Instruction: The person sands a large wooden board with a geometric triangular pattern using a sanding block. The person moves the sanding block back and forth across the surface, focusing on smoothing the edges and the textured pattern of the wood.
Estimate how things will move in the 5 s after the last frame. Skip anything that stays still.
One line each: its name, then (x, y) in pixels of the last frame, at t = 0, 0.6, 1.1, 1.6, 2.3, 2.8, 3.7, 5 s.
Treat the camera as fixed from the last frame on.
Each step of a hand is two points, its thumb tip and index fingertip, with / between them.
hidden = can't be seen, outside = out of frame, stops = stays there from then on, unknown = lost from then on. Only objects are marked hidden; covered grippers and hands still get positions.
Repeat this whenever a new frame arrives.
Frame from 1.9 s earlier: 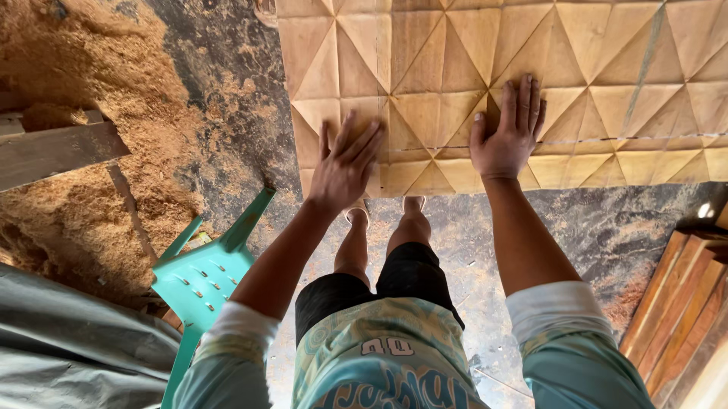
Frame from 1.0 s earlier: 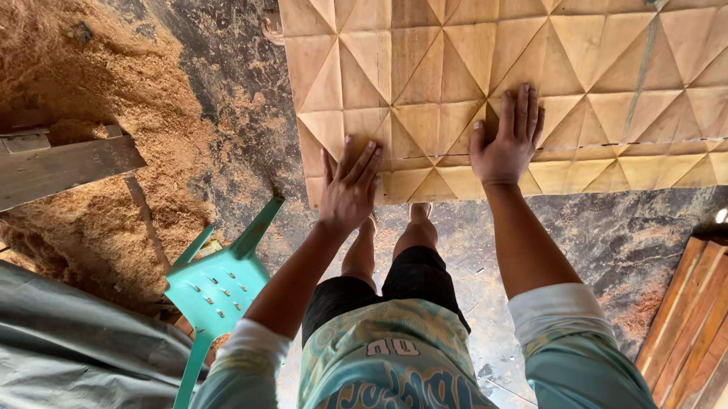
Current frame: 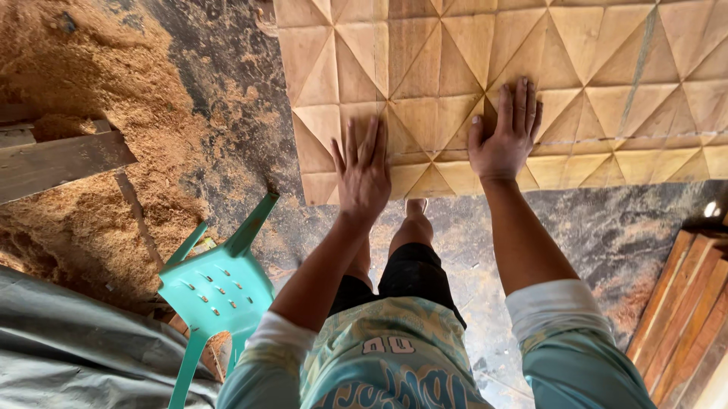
small folded piece of sandpaper: (379, 136) (382, 123) (386, 136) (379, 171) (365, 169) (373, 144) (371, 148) (383, 184)
left hand: (387, 158)/(380, 125) (386, 149)/(386, 116) (391, 157)/(390, 127) (382, 177)/(385, 148) (366, 175)/(375, 150) (369, 162)/(375, 134) (376, 171)/(376, 142) (394, 202)/(379, 177)
right hand: (477, 118)/(504, 86) (479, 119)/(505, 86) (478, 117)/(504, 86) (481, 115)/(508, 84) (482, 118)/(511, 86) (485, 116)/(513, 84) (477, 135)/(504, 106) (484, 119)/(512, 89)

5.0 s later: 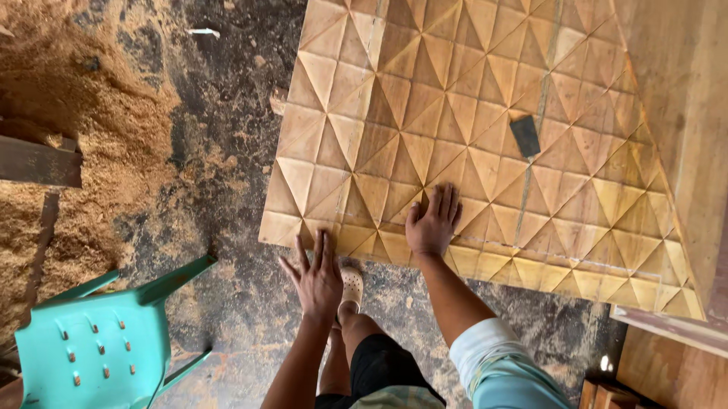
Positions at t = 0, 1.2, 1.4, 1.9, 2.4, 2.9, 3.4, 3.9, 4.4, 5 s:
small folded piece of sandpaper: (328, 241) (319, 231) (319, 242) (315, 229) (318, 230) (314, 218) (326, 242) (325, 229) (336, 247) (344, 234)
left hand: (334, 258)/(325, 233) (330, 253)/(318, 230) (330, 250)/(318, 229) (327, 245)/(312, 226) (326, 237)/(312, 216) (327, 247)/(315, 220) (325, 248)/(319, 221) (336, 255)/(328, 230) (334, 265)/(338, 236) (347, 255)/(347, 228)

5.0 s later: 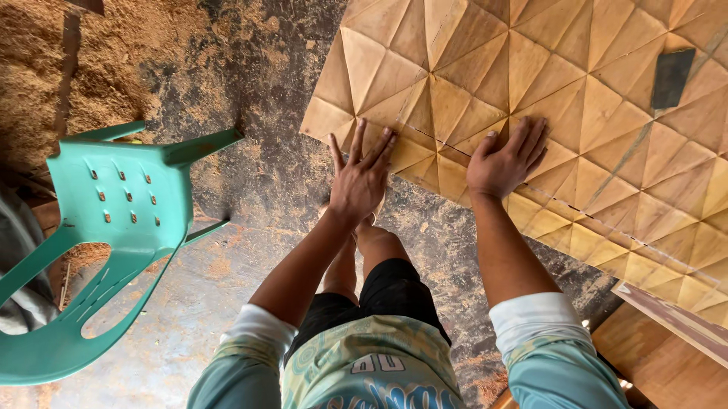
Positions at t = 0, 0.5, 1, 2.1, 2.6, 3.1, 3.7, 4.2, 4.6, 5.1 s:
small folded piece of sandpaper: (388, 143) (372, 173) (356, 203) (340, 160) (322, 151) (328, 153) (316, 148) (334, 160) (326, 158) (428, 161)
left hand: (384, 167)/(393, 137) (353, 209)/(355, 196) (348, 226)/(334, 195) (326, 165)/(324, 174) (325, 165)/(322, 173) (327, 163)/(322, 173) (324, 164)/(319, 172) (326, 162)/(321, 173) (326, 163)/(321, 174) (331, 181)/(306, 171)
right hand: (497, 131)/(530, 114) (490, 127)/(524, 114) (369, 184)/(364, 197) (331, 160)/(338, 156) (324, 157)/(331, 156) (326, 157)/(336, 156) (324, 158)/(333, 158) (327, 153)/(335, 154) (319, 155)/(328, 156) (423, 162)/(441, 167)

